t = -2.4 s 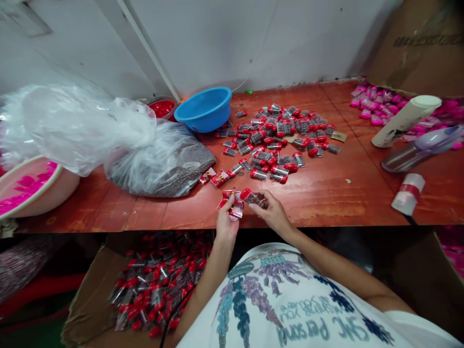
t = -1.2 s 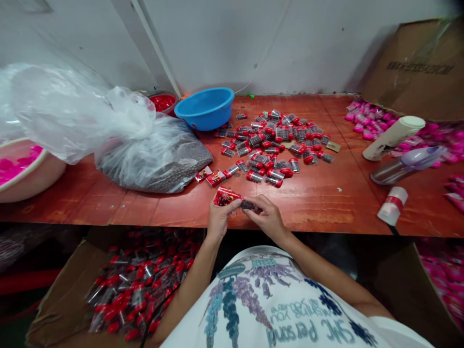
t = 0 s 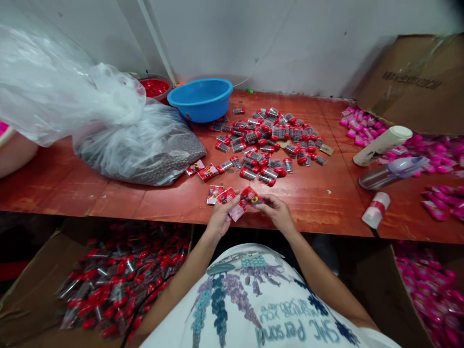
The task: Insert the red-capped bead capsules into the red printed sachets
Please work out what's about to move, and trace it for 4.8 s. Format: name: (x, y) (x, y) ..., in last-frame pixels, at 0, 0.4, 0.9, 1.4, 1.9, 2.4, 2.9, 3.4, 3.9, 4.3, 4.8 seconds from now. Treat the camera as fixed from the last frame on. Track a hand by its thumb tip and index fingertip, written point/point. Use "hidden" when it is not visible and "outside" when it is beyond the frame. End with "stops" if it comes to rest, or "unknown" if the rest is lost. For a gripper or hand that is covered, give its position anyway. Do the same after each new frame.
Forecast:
stack of red printed sachets: (232, 205) (238, 202) (223, 204) (217, 201) (221, 203) (221, 203) (220, 200) (218, 197) (218, 196) (223, 195) (229, 201)
red printed sachet: (250, 197) (289, 196) stops
red-capped bead capsule: (248, 174) (248, 174) (248, 174) (241, 190) (237, 197) (238, 199) (236, 205) (237, 205) (239, 203) (241, 199) hidden
red printed sachet: hidden hidden hidden hidden hidden hidden (222, 198) (222, 195) (224, 193) (230, 192) (234, 195)
left hand: (240, 197)/(238, 193) (246, 199)/(240, 196) (229, 194)/(225, 192) (218, 189)/(217, 190) (222, 191)/(221, 189) (223, 191)/(221, 190) (231, 196)/(226, 191) (232, 199)/(227, 192) (235, 203)/(231, 197) (241, 202)/(236, 196) (246, 203)/(242, 197)
right hand: (259, 206)/(258, 199) (263, 201)/(261, 195) (246, 185)/(239, 180) (246, 192)/(242, 188) (243, 203)/(241, 194) (243, 203)/(241, 194) (242, 206)/(237, 198) (242, 206)/(237, 198) (244, 206)/(239, 198) (247, 203)/(246, 190) (247, 206)/(244, 196)

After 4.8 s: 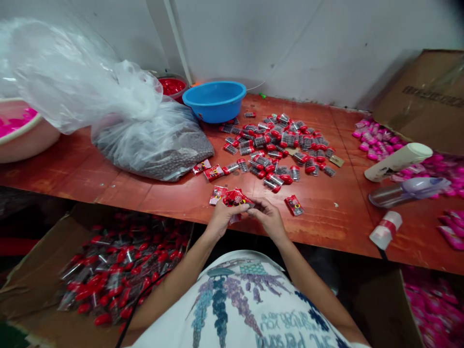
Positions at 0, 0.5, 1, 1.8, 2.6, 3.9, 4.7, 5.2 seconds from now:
stack of red printed sachets: (232, 203) (235, 207) (237, 206) (226, 204) (229, 202) (231, 203) (245, 211) (248, 210)
red printed sachet: (238, 198) (283, 203) stops
red-capped bead capsule: hidden hidden hidden (254, 198) (247, 206) (248, 206) hidden hidden
red printed sachet: hidden hidden hidden hidden (232, 196) (234, 198) (257, 202) (302, 208)
left hand: (249, 207)/(246, 201) (242, 202)/(237, 200) (243, 201)/(239, 197) (232, 196)/(229, 195) (241, 201)/(234, 201) (245, 203)/(240, 198) (255, 207)/(252, 199) (256, 206)/(250, 201)
right hand: (250, 211)/(248, 200) (286, 211)/(289, 199) (255, 197)/(251, 186) (258, 203)/(257, 195) (248, 209)/(246, 201) (251, 211)/(250, 200) (264, 209)/(263, 200) (267, 211)/(267, 197)

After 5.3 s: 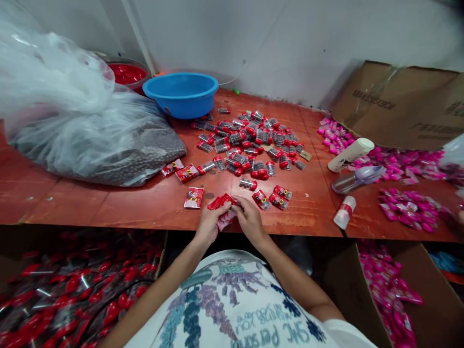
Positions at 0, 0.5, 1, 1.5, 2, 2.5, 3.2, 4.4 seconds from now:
stack of red printed sachets: (224, 209) (209, 208) (205, 210) (207, 209) (204, 206) (202, 202) (206, 201) (214, 207)
red-capped bead capsule: (248, 185) (245, 183) (230, 201) (232, 200) (226, 205) (229, 209) (233, 208) (231, 205)
red printed sachet: hidden hidden hidden hidden hidden (208, 196) (211, 197) (221, 201)
left hand: (232, 205)/(226, 199) (214, 199)/(210, 197) (207, 196)/(205, 196) (211, 195)/(207, 195) (210, 196)/(206, 195) (214, 198)/(207, 196) (221, 205)/(214, 198) (227, 210)/(221, 197)
right hand: (235, 206)/(230, 196) (238, 188)/(244, 181) (230, 208)/(231, 195) (231, 208)/(233, 195) (224, 215)/(226, 200) (226, 217)/(226, 204) (229, 215)/(229, 202) (229, 217)/(231, 196)

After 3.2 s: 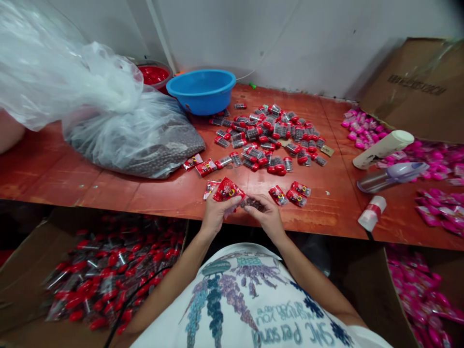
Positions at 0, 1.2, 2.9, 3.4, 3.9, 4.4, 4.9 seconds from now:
red printed sachet: (230, 189) (239, 194) hidden hidden hidden hidden hidden
red printed sachet: hidden hidden hidden hidden (223, 191) (227, 190) (234, 193)
left hand: (240, 197)/(232, 191) (246, 202)/(239, 190) (231, 190)/(227, 189) (228, 187)/(225, 188) (228, 188)/(223, 187) (239, 198)/(229, 183) (241, 202)/(233, 184)
right hand: (247, 208)/(247, 195) (247, 209)/(248, 189) (271, 178)/(266, 173) (248, 202)/(246, 198) (248, 205)/(243, 197) (249, 207)/(243, 198) (250, 203)/(250, 196)

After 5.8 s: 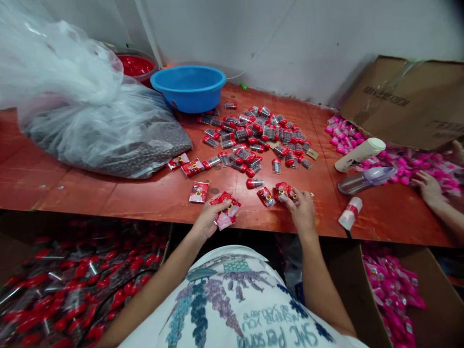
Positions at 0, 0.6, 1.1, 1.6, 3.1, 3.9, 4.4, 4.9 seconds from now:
stack of red printed sachets: (225, 210) (211, 209) (208, 206) (209, 206) (218, 205) (228, 206) (223, 205) (216, 203)
red-capped bead capsule: (255, 184) (254, 184) (227, 203) (229, 201) hidden hidden hidden hidden
red printed sachet: hidden hidden hidden (212, 201) (222, 199) (254, 195) hidden hidden
left hand: (233, 202)/(230, 195) (219, 196)/(214, 195) (212, 190)/(208, 191) (216, 192)/(210, 191) (231, 204)/(225, 194) (235, 200)/(232, 190) (232, 200)/(225, 188) (222, 194)/(215, 188)
right hand: (283, 196)/(287, 188) (256, 186)/(250, 181) (231, 208)/(226, 201) (232, 206)/(227, 200) (231, 212)/(233, 192) (261, 202)/(262, 193) (235, 204)/(230, 192) (271, 166)/(274, 162)

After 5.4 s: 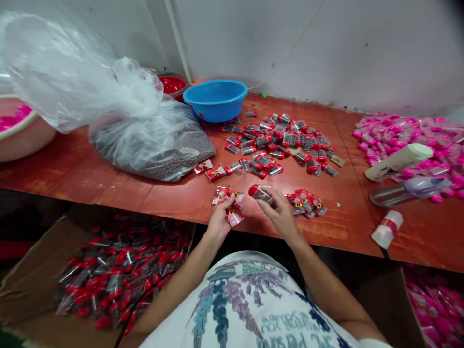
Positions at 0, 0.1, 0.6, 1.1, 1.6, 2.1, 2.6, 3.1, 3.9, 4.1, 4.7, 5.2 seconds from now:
red-capped bead capsule: (260, 194) (252, 200) (252, 200) (253, 198) (253, 198) (250, 202) (249, 202) (247, 206) (249, 210) stops
left hand: (236, 196)/(233, 195) (235, 195)/(233, 195) (235, 196)/(231, 193) (234, 195)/(230, 193) (232, 194)/(231, 194) (229, 193)/(228, 192) (230, 195)/(228, 192) (237, 201)/(229, 190) (243, 208)/(232, 188) (244, 210)/(231, 185) (246, 208)/(235, 191) (238, 206)/(231, 199)
right hand: (263, 200)/(261, 186) (257, 207)/(255, 192) (254, 206)/(254, 192) (254, 204)/(255, 191) (253, 205)/(255, 192) (251, 211)/(252, 195) (248, 211)/(249, 196) (247, 213)/(246, 198) (248, 217)/(247, 204) (248, 218)/(246, 209) (249, 220)/(248, 201) (249, 218)/(247, 203)

